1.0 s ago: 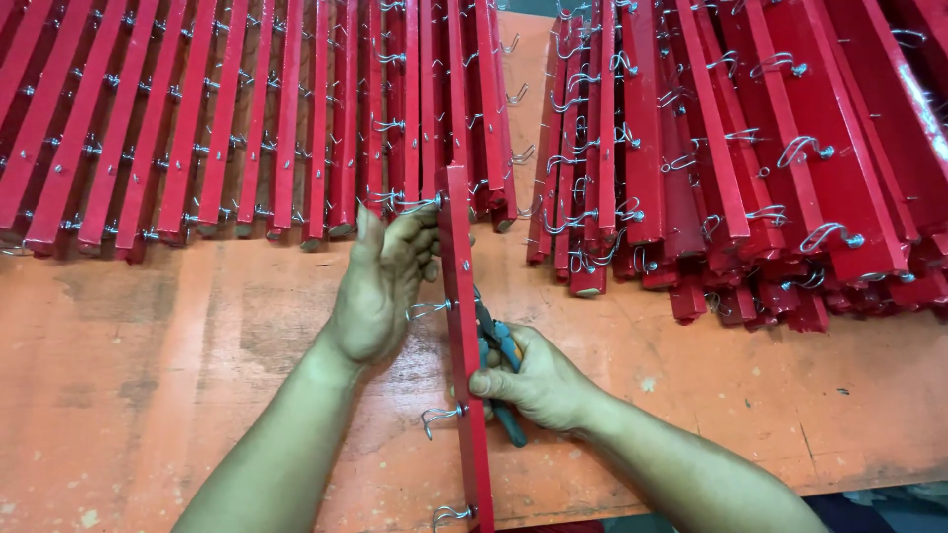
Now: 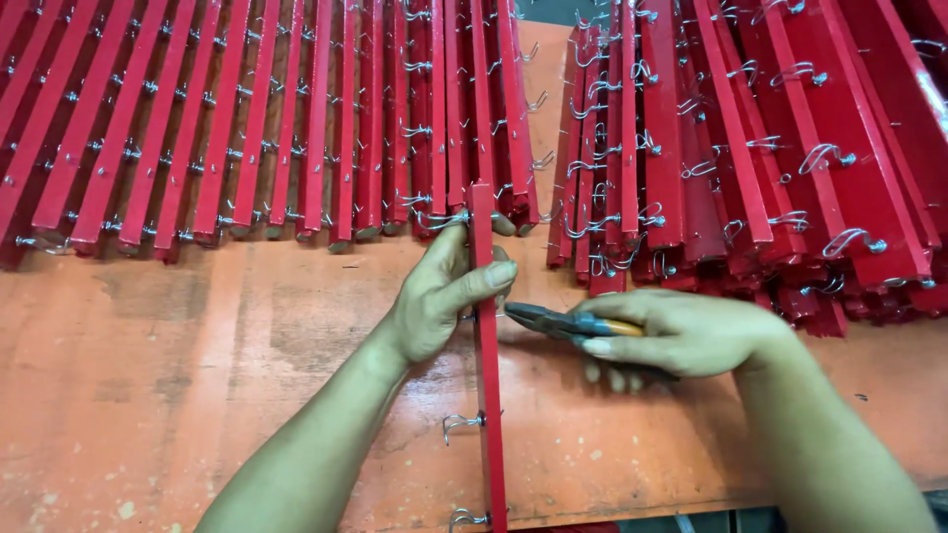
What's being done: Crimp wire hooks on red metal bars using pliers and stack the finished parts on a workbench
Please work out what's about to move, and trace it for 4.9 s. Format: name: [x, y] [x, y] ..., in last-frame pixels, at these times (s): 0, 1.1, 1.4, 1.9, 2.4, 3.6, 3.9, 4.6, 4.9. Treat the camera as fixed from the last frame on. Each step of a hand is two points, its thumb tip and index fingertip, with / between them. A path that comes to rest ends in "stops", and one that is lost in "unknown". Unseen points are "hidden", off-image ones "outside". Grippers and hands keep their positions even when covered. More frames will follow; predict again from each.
red metal bar with wire hooks: [489, 363] [479, 353] [480, 353] [491, 354] [504, 354] [500, 371] [505, 374] [506, 368] [491, 359]
pliers with blue and orange handles: [578, 327] [559, 344] [520, 376] [533, 340] [540, 338] [572, 314] [622, 293] [616, 273] [583, 282]
left hand: [508, 268]/[509, 226] [489, 255]/[486, 227] [484, 250]/[485, 232] [472, 217]/[510, 208] [392, 124]/[490, 162] [484, 151]/[515, 179] [509, 191]/[514, 211] [527, 210]/[519, 224] [497, 197]/[495, 213]
right hand: [592, 352]/[570, 361] [561, 318]/[565, 372] [536, 345]/[516, 408] [523, 345]/[513, 351] [510, 388]/[516, 356] [557, 358]/[530, 308] [632, 293]/[577, 288] [617, 270]/[579, 282] [576, 241]/[573, 295]

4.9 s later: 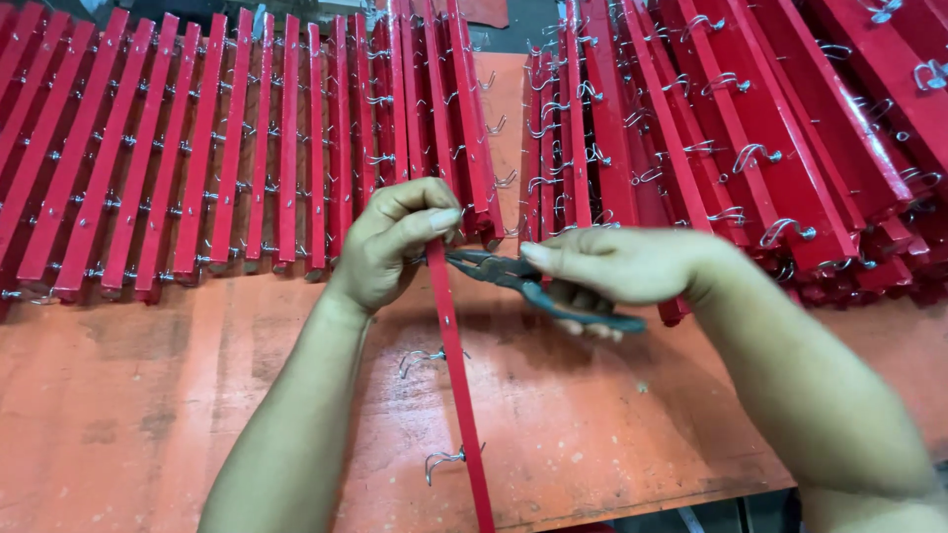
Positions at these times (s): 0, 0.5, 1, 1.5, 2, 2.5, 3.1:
red metal bar with wire hooks: [458, 367] [444, 364] [450, 367] [463, 357] [439, 353] [427, 360] [438, 365]
pliers with blue and orange handles: [536, 287] [475, 328] [479, 332] [498, 317] [482, 329] [468, 349] [488, 354]
left hand: [450, 216]/[452, 231] [424, 204]/[429, 227] [350, 144]/[425, 187] [413, 240]/[446, 238] [416, 249]/[414, 276] [411, 247]/[411, 283] [431, 258]/[411, 296]
right hand: [529, 251]/[535, 301] [491, 297]/[454, 340] [453, 384]/[459, 350] [475, 343]/[470, 319] [475, 352]/[472, 311] [463, 373]/[460, 323] [465, 271]/[463, 263]

